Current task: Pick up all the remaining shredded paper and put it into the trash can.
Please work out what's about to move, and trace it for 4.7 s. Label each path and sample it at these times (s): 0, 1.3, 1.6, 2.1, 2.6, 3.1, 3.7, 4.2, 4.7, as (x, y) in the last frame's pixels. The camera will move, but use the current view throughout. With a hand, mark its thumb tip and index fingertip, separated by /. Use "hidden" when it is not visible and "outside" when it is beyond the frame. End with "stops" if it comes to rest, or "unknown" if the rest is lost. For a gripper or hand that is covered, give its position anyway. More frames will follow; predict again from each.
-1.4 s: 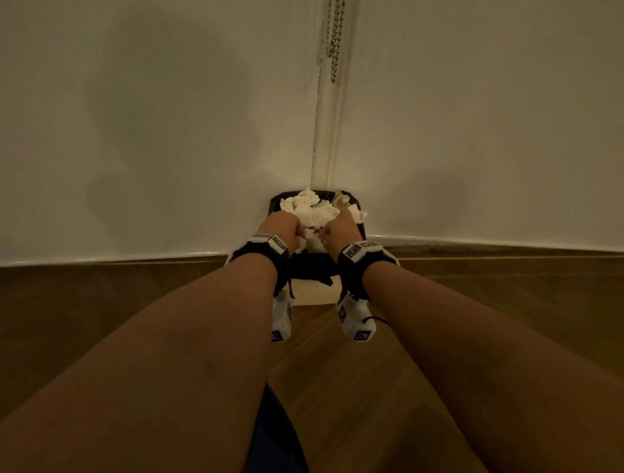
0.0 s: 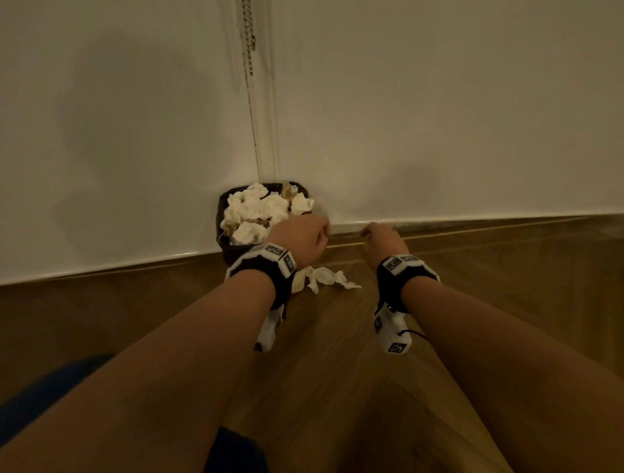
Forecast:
crumpled white paper scrap: (309, 278) (312, 287) (315, 313) (330, 295) (287, 232) (240, 186) hidden hidden hidden
crumpled white paper scrap: (342, 280) (329, 289) (344, 311) (336, 278) (326, 238) (313, 186) hidden hidden hidden
left hand: (323, 229)/(328, 232) (308, 309)/(311, 294) (302, 324)/(302, 322) (329, 291)/(318, 290) (271, 226)/(285, 223) (230, 192)/(244, 182) (266, 184)/(266, 184) (268, 191)/(271, 194) (265, 170)/(259, 183)
right hand: (369, 241)/(361, 234) (333, 304)/(319, 289) (351, 313)/(352, 314) (367, 277)/(372, 279) (364, 221)/(351, 219) (314, 207)/(310, 196) (295, 183)/(296, 191) (284, 203)/(286, 205) (299, 170)/(304, 183)

